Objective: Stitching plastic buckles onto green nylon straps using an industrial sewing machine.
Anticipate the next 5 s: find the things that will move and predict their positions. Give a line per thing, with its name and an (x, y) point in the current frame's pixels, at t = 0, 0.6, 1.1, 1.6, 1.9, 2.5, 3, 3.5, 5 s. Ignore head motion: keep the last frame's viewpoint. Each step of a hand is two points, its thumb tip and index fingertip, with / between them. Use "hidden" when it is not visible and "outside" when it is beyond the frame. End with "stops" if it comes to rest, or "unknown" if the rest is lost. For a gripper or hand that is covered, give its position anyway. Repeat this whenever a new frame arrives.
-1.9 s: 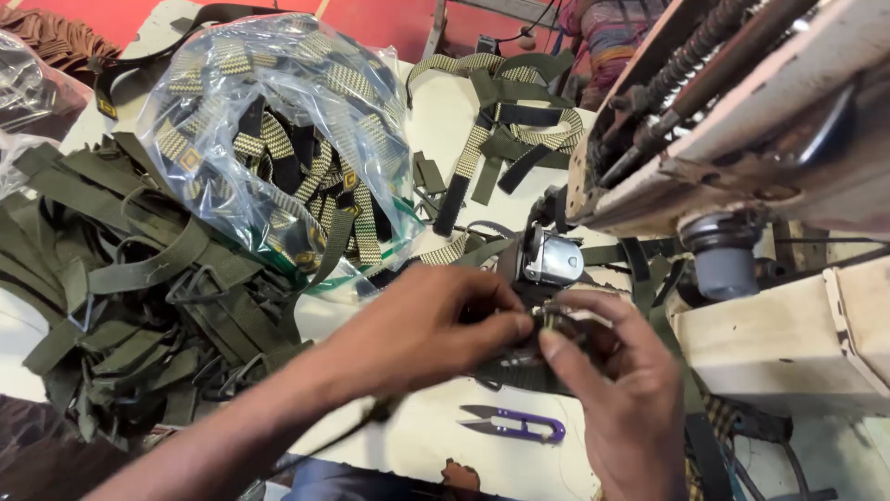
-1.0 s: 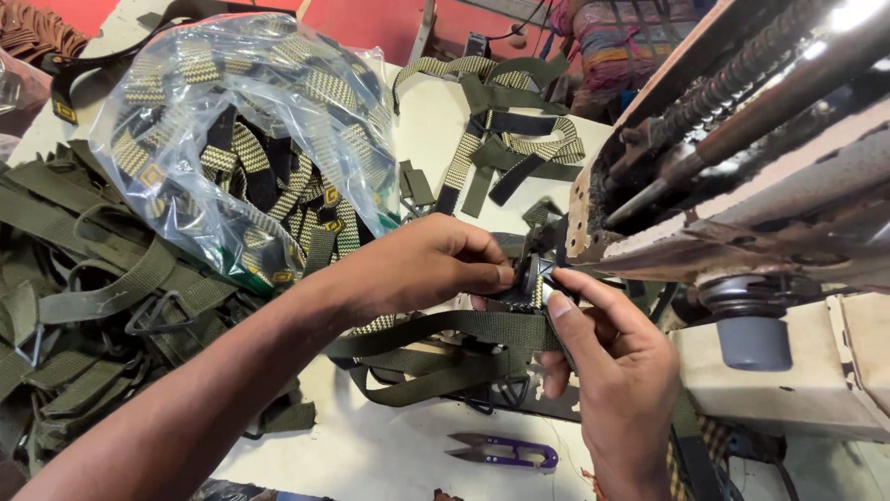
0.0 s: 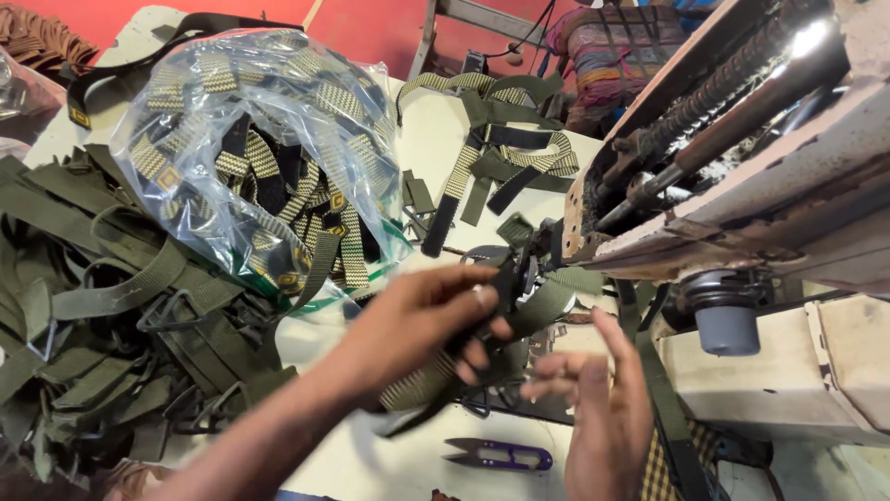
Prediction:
purple thread snips: (502, 455) (501, 475) (548, 490) (466, 440) (442, 384) (454, 359) (540, 456) (526, 460) (526, 460)
joined green and checkered strap: (480, 334) (496, 429) (490, 438) (490, 438) (490, 438) (490, 438) (490, 438) (520, 398) (496, 319)
joined green and checkered strap: (508, 239) (508, 239) (508, 239) (464, 244) (462, 218) (457, 151) (537, 84) (487, 138) (487, 138)
left hand: (483, 299)/(504, 280) (500, 333)/(499, 288) (455, 300)/(442, 255) (441, 276)/(445, 243) (431, 278)/(434, 250) (389, 217)/(404, 176) outside (508, 281)/(529, 257) (484, 366)/(489, 310)
right hand: (603, 360)/(597, 315) (483, 485)/(497, 459) (529, 480)/(516, 484) (502, 420)/(442, 421) (472, 352)/(435, 359) (483, 329)/(429, 337) (527, 478)/(519, 460) (471, 458)/(542, 415) (559, 276)/(539, 282)

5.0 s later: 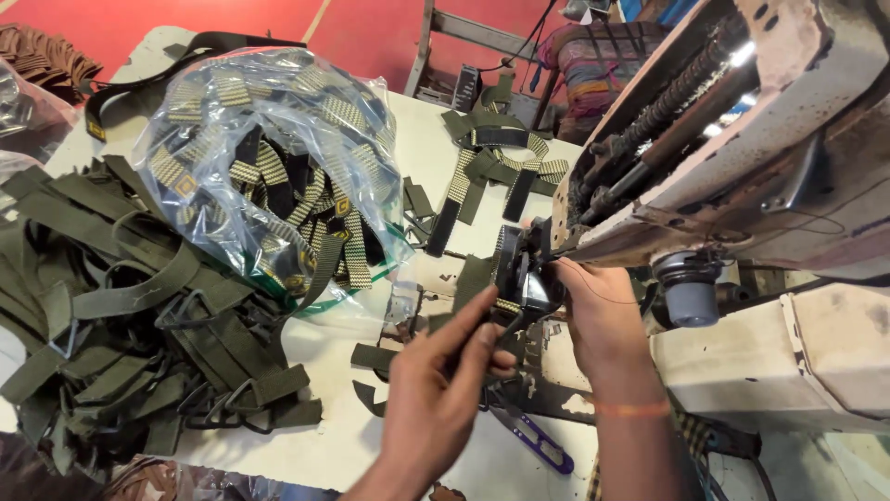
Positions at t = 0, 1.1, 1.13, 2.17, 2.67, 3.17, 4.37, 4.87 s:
joined green and checkered strap: (503, 292) (504, 293) (503, 294) (514, 301) (487, 178) (480, 227) stops
checkered strap with black ends: hidden hidden hidden hidden hidden hidden (337, 186) (351, 260)
left hand: (491, 343)/(494, 294) (504, 248)/(527, 232) (505, 259)/(521, 236) (497, 302)/(514, 268) (501, 209)/(518, 187) (330, 309)/(328, 281) (318, 184)/(315, 137) (316, 173)/(325, 126)
right hand: (557, 264)/(539, 270) (549, 223)/(547, 200) (557, 235)/(558, 213) unknown

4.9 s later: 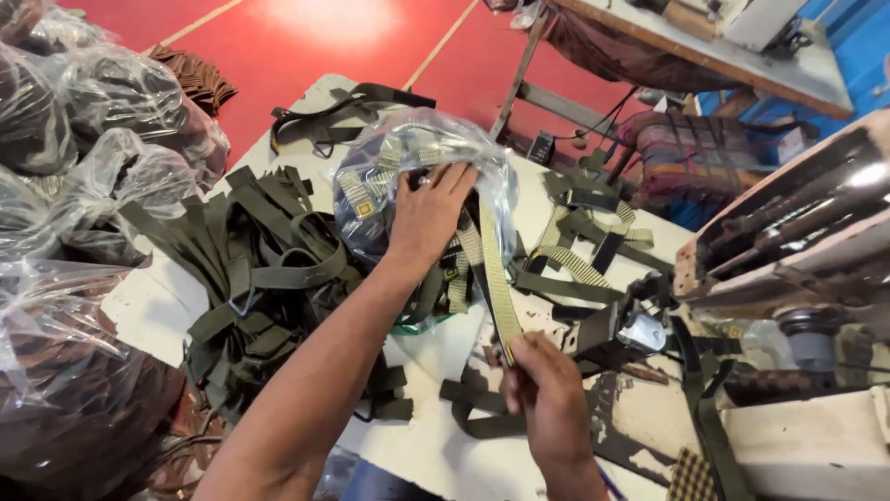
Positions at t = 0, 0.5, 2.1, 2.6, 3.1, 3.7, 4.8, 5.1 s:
checkered strap with black ends: (498, 285) (506, 312) hidden outside outside outside outside outside
green nylon strap: (489, 426) (489, 426) (489, 426) (489, 426) (489, 426) (489, 426) (576, 433) outside
checkered strap with black ends: hidden hidden (503, 232) (522, 269) (531, 306) (548, 310) stops
left hand: (457, 206)/(476, 170) (465, 186)/(466, 155) (455, 160)/(448, 162) (527, 289)/(549, 274) (506, 283)/(515, 293) outside outside outside
right hand: (523, 345)/(506, 356) (513, 380)/(508, 382) unknown

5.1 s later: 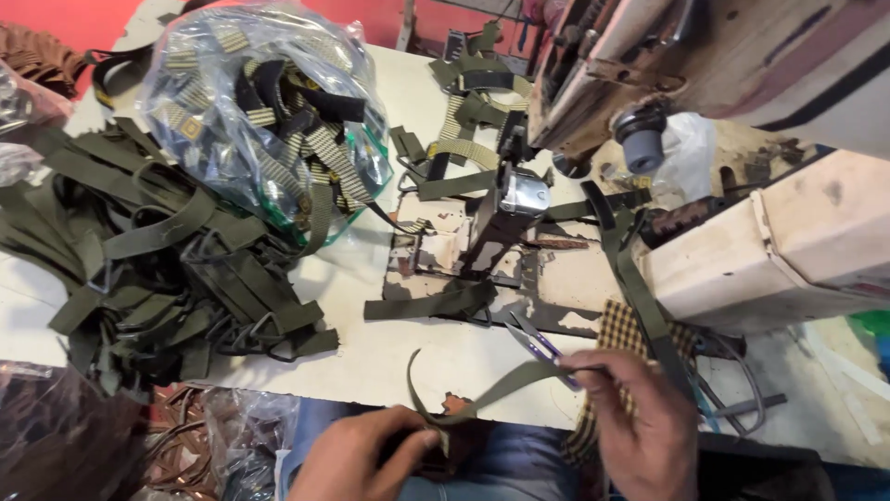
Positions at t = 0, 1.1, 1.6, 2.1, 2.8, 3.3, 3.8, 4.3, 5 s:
checkered strap with black ends: (438, 434) (479, 436) (458, 413) (475, 426) (495, 439) (495, 443) (499, 445) (496, 432) (500, 398)
green nylon strap: (498, 390) (449, 494) (446, 458) (464, 468) (470, 486) (470, 486) (461, 493) (469, 471) (484, 436)
left hand: (423, 442)/(425, 442) (463, 436)/(470, 420) (448, 417)/(447, 401) (459, 425)/(465, 409) (487, 442)/(491, 419) (485, 448)/(489, 430) (476, 449)/(492, 436) (483, 435)/(492, 416) (482, 395)/(487, 385)
right hand: (579, 377)/(573, 356) (499, 450)/(481, 422) unknown

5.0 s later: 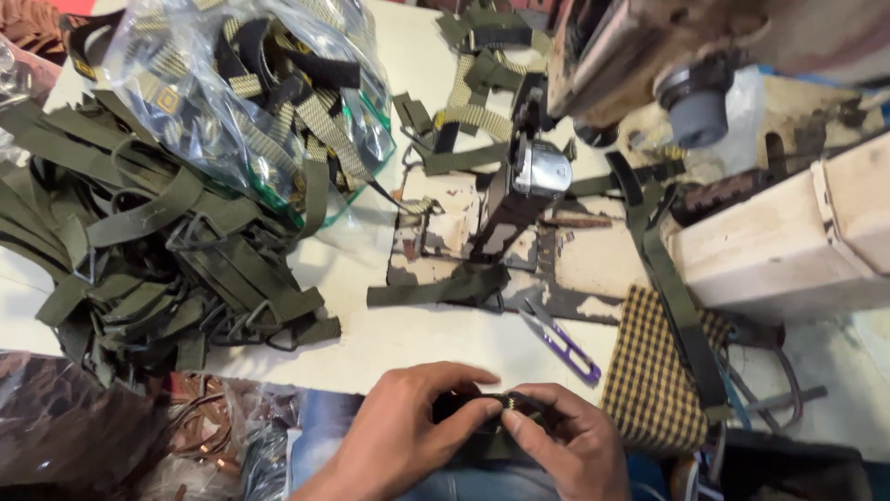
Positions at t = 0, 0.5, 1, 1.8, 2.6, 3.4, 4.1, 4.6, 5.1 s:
purple thread snips: (565, 345) (565, 345) (565, 345) (565, 345) (539, 350) (444, 286) (482, 327) (472, 358) (462, 348)
joined green and checkered strap: (469, 134) (469, 134) (469, 134) (469, 134) (469, 134) (446, 145) outside (415, 31) (415, 31)
checkered strap with black ends: (506, 405) (503, 193) (490, 184) (479, 178) (465, 225) (483, 235) (483, 235) (483, 219) (503, 192)
green nylon strap: (489, 443) (449, 231) (446, 208) (451, 198) (492, 206) (510, 224) (510, 224) (518, 205) (436, 118)
left hand: (484, 411)/(490, 397) (480, 182)/(474, 207) (471, 165)/(473, 190) (468, 150)/(468, 178) (458, 215)/(465, 174) (409, 181)/(403, 151) outside (480, 133)/(508, 116) (466, 177)/(471, 144)
right hand: (517, 427)/(510, 401) (519, 207)/(517, 178) (512, 190)/(511, 172) (523, 163)/(524, 153) (541, 375)/(551, 349) (468, 282)/(424, 293) (479, 353)/(453, 348) (472, 381)/(487, 355) (500, 282)/(510, 239)

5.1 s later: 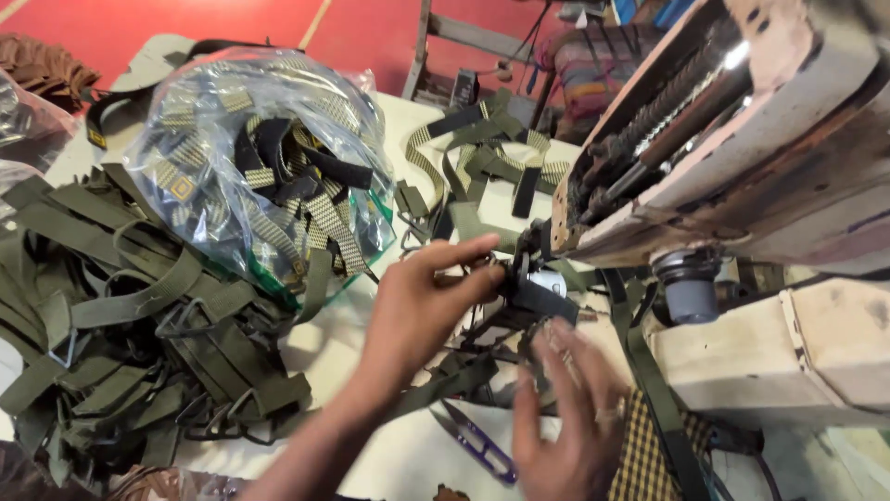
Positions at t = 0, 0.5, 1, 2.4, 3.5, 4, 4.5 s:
checkered strap with black ends: (528, 292) (513, 275) (498, 265) (498, 251) (466, 265) (469, 252) (429, 206)
green nylon strap: (480, 230) (470, 237) (486, 241) (465, 289) (518, 318) (531, 315) (488, 249)
left hand: (495, 276)/(498, 240) (489, 276)/(483, 246) (476, 256)/(494, 241) (498, 239)/(513, 203) (482, 305)/(489, 259) (496, 313)/(506, 246) (455, 269)/(485, 233)
right hand: (517, 378)/(533, 340) (546, 352)/(533, 289) (546, 318)/(557, 273) (524, 208)/(531, 182) unknown

